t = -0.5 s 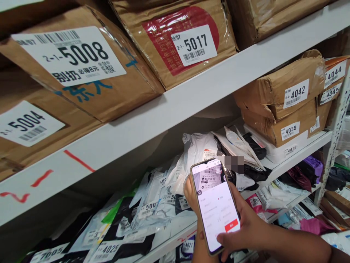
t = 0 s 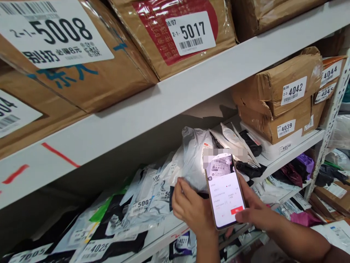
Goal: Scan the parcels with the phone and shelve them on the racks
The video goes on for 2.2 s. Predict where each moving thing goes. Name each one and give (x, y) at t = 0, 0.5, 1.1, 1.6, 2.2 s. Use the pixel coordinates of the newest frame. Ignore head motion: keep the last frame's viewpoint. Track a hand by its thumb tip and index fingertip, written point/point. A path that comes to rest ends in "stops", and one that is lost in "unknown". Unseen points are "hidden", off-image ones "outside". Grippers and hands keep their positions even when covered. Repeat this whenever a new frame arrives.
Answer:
smartphone: (225, 191) (250, 176) (265, 174) (256, 174) (258, 176)
light grey plastic mailer parcel: (197, 157) (198, 151) (203, 148) (197, 150) (197, 150)
black plastic parcel with white label: hidden (224, 169) (224, 169) (227, 166) (231, 171)
left hand: (198, 185)/(180, 175) (211, 173)/(212, 161) (218, 159)/(215, 160) (209, 146)/(210, 143) (222, 163)/(230, 164)
right hand: (234, 223)/(225, 170) (254, 204)/(256, 159) (275, 206)/(265, 159) (264, 197)/(256, 159) (266, 197)/(259, 162)

